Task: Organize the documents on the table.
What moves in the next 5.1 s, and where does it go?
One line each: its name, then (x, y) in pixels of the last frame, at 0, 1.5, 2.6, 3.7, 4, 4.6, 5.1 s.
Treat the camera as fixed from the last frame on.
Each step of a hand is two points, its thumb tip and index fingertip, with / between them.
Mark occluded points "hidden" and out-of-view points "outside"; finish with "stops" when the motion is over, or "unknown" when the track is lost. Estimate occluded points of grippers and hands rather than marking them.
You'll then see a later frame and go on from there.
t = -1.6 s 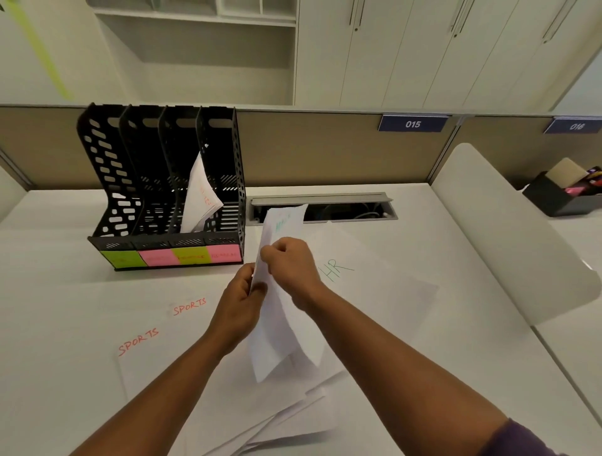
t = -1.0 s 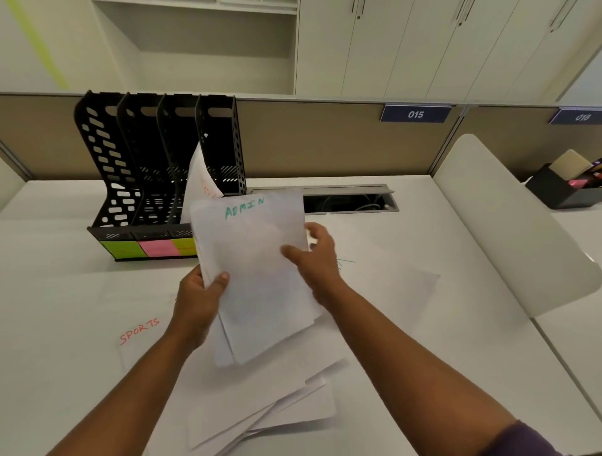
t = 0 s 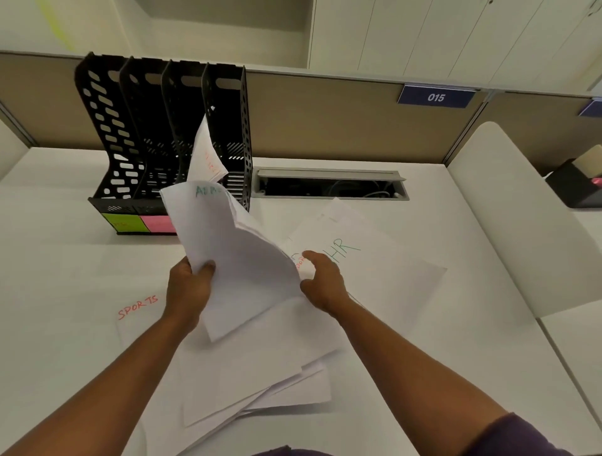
stack of ADMIN sheets: (237, 261) (260, 279) (328, 258) (326, 278) (334, 281) (349, 279) (335, 286)
white sheet marked ADMIN: hidden hidden hidden hidden hidden (276, 282) (257, 316)
white sheet marked SPORTS: (240, 357) (240, 357) (254, 327) (350, 375) stops
white sheet marked SPORTS: hidden hidden hidden (265, 301) (289, 333) (309, 342) (289, 335)
left hand: (210, 260)/(211, 255) (226, 275)/(227, 268) (216, 298)/(220, 293) (255, 301)/(243, 267) (297, 310)/(304, 295) (304, 316)/(303, 291) (274, 318)/(271, 281)
right hand: (305, 284)/(305, 255) (317, 245)/(309, 263) (340, 278)/(340, 268) (351, 286)/(350, 279) (357, 294)/(355, 287) (365, 297)/(366, 289) (361, 299)/(361, 293)

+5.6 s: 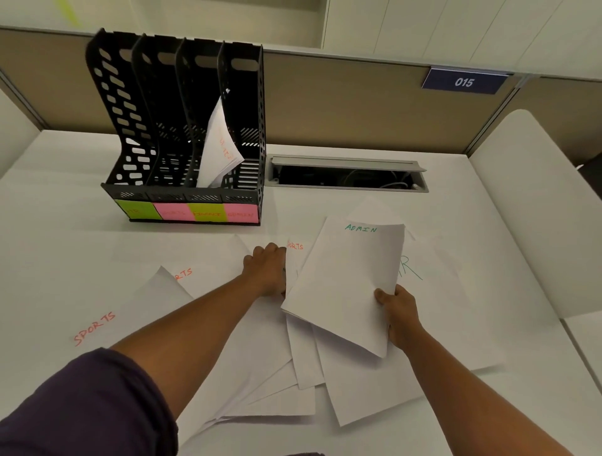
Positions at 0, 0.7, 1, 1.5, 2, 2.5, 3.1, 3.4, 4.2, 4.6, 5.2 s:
stack of ADMIN sheets: (346, 281) (346, 281) (343, 282) (340, 276) (349, 241) (304, 271) (292, 277) (288, 281) (284, 286) (285, 285) (289, 296)
white sheet marked ADMIN: (266, 310) (266, 284) (264, 256) (289, 190) (292, 279) (299, 270) (282, 272) (276, 277) (271, 283) (271, 283) (281, 295)
left hand: (282, 282)/(281, 265) (280, 243)/(284, 244) (283, 188)/(284, 194) (318, 133)/(331, 140) (304, 181)/(312, 189) (285, 214)/(238, 169) (241, 268)/(239, 260) (237, 271)/(232, 258) (231, 279)/(224, 261) (233, 281)/(228, 263) (243, 286)/(243, 279)
right hand: (377, 295)/(375, 288) (376, 294)/(373, 287) (375, 292)/(373, 286) (377, 285)/(371, 281) (347, 263)/(339, 261) (334, 273)/(331, 264) (339, 271)/(334, 277) (347, 270)/(341, 263) (338, 273)/(339, 282) (345, 267)/(342, 260) (337, 267)/(334, 270)

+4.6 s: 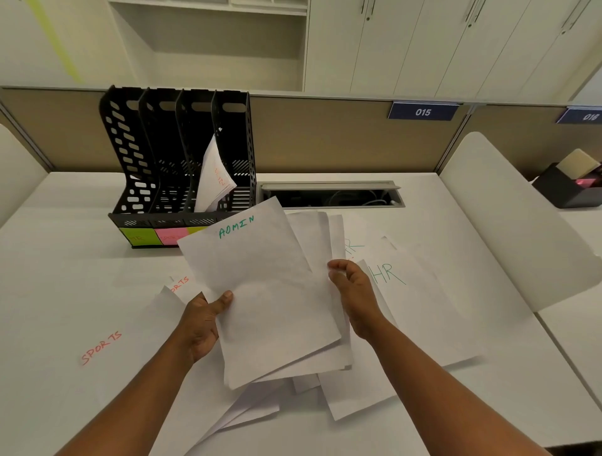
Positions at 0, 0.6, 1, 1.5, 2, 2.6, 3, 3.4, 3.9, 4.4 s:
stack of ADMIN sheets: (277, 293) (282, 303) (278, 306) (244, 319) (236, 327) (248, 328) (285, 321) (331, 279) (327, 294) (336, 282)
white sheet marked ADMIN: (265, 291) (274, 303) (278, 306) (244, 319) (236, 327) (248, 328) (285, 321) (331, 279) (327, 294) (336, 282)
white sheet marked SPORTS: (362, 367) (362, 367) (362, 367) (348, 335) (362, 303) (380, 282) stops
white sheet marked SPORTS: (188, 287) (188, 287) (188, 287) (188, 287) (188, 287) (188, 287) (188, 287) (232, 304) (247, 313) (247, 299)
white sheet marked SPORTS: (160, 362) (160, 362) (160, 362) (160, 362) (160, 362) (160, 362) (160, 362) (186, 365) (202, 380) (170, 348)
left hand: (230, 293)/(225, 278) (239, 297)/(239, 292) (248, 296)/(246, 286) (219, 311)/(220, 299) (208, 321)/(212, 308) (221, 323)/(225, 311) (253, 301)/(255, 303) (283, 356)/(268, 320) (247, 312)/(220, 284) (224, 255)/(221, 256)
right hand: (330, 272)/(327, 266) (323, 273)/(321, 276) (304, 269)/(328, 247) (349, 306)/(374, 289) (404, 289)/(396, 287) (344, 284)/(348, 276) (323, 313)/(317, 306) (361, 292)/(358, 286) (360, 304)/(357, 299) (369, 296)/(365, 289)

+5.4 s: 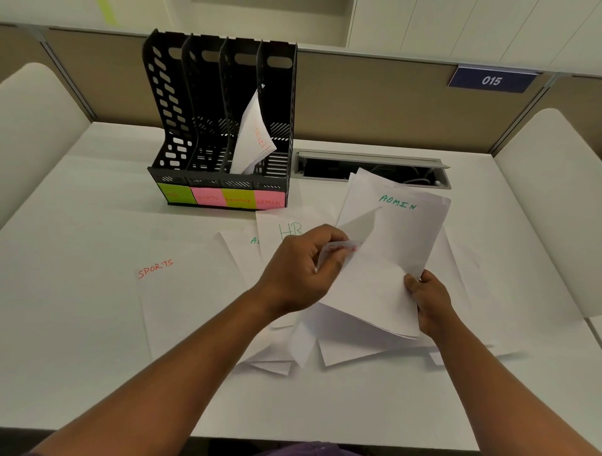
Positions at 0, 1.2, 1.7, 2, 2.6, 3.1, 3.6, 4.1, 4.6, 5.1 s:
stack of ADMIN sheets: (386, 254) (370, 238) (346, 253) (344, 254) (337, 261) (343, 256) (379, 216) (372, 182) (350, 217) (329, 253)
white sheet marked ADMIN: (386, 254) (370, 238) (346, 253) (344, 254) (337, 261) (343, 256) (379, 216) (372, 182) (350, 217) (329, 253)
white sheet marked ADMIN: (245, 259) (245, 259) (245, 259) (245, 259) (245, 259) (245, 259) (245, 259) (245, 259) (251, 276) (257, 226)
white sheet marked HR: hidden hidden hidden hidden (301, 149) (336, 108) (316, 276) (323, 297) (322, 315) (322, 315)
white sheet marked SPORTS: (334, 273) (327, 318) (328, 336) (328, 336) (328, 336) (328, 336) (328, 336) (328, 336) (328, 336) hidden
left hand: (346, 249)/(347, 247) (280, 250)/(279, 245) (243, 235)/(242, 221) (250, 227)/(253, 230) (269, 161)/(269, 163) (292, 106)/(294, 107) (264, 214)/(266, 215) (272, 240)/(272, 241) (239, 242)/(226, 229) (246, 187)/(245, 186)
right hand: (406, 278)/(403, 270) (402, 257)/(398, 250) (382, 266)/(378, 259) (379, 267)/(374, 260) (374, 272)/(368, 265) (380, 271)/(373, 263) (416, 237)/(409, 225) (423, 203)/(416, 193) (388, 237)/(383, 229) (367, 266)/(361, 259)

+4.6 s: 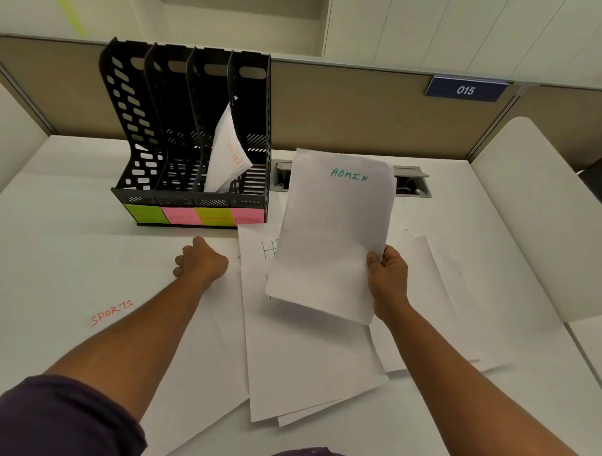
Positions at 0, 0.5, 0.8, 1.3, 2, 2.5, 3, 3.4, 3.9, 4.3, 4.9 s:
stack of ADMIN sheets: (332, 235) (312, 272) (316, 272) (354, 270) (293, 284) (302, 232) (300, 250) (302, 255) (304, 244) (292, 257) (288, 269)
white sheet marked ADMIN: (332, 235) (312, 272) (316, 272) hidden hidden hidden hidden hidden hidden hidden hidden
white sheet marked ADMIN: (228, 310) (228, 269) (291, 226) (311, 242) (293, 300) (315, 258) (321, 284) (311, 272) (317, 254) (306, 258) (294, 269)
left hand: (217, 264)/(201, 250) (220, 209)/(220, 207) (258, 175)/(254, 175) (242, 134)/(242, 125) (247, 221)/(248, 232) (265, 192)/(261, 186) (223, 210)/(257, 202) (233, 223)/(260, 215) (269, 230)/(253, 227) (243, 242)/(244, 240) (239, 256)/(239, 249)
right hand: (372, 254)/(367, 247) (352, 284)/(346, 277) (357, 287)/(349, 280) (359, 277)/(351, 269) (342, 284)/(335, 273) (339, 248)/(336, 242) (341, 267)/(341, 267) (334, 277)/(332, 274) (335, 261)/(330, 249) (344, 256)/(334, 255) (352, 255)/(354, 248)

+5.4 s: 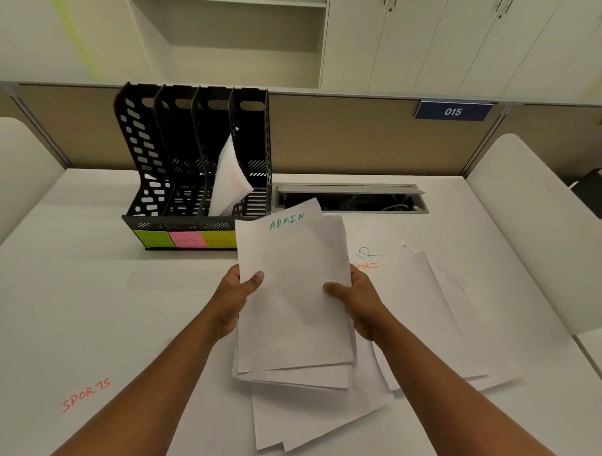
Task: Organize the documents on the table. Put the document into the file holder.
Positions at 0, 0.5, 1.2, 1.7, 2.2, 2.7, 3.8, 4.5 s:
stack of ADMIN sheets: (293, 296) (298, 260) (302, 270) (304, 264) (302, 259) (310, 226) (248, 163) (245, 169)
white sheet marked ADMIN: (292, 290) (298, 260) (302, 270) (304, 264) (302, 259) (310, 226) (248, 163) (245, 169)
left hand: (261, 273)/(260, 265) (262, 238)/(271, 229) (239, 246)/(257, 254) (235, 234)/(273, 242) (243, 249)/(273, 244) (244, 239)/(230, 216) (238, 240)/(219, 210) (260, 317)/(248, 289)
right hand: (324, 287)/(325, 268) (333, 278)/(323, 263) (338, 283)/(335, 279) (333, 274)/(328, 269) (333, 278)/(325, 272) (345, 236)/(340, 244) (248, 192)/(258, 194) (310, 305)/(319, 286)

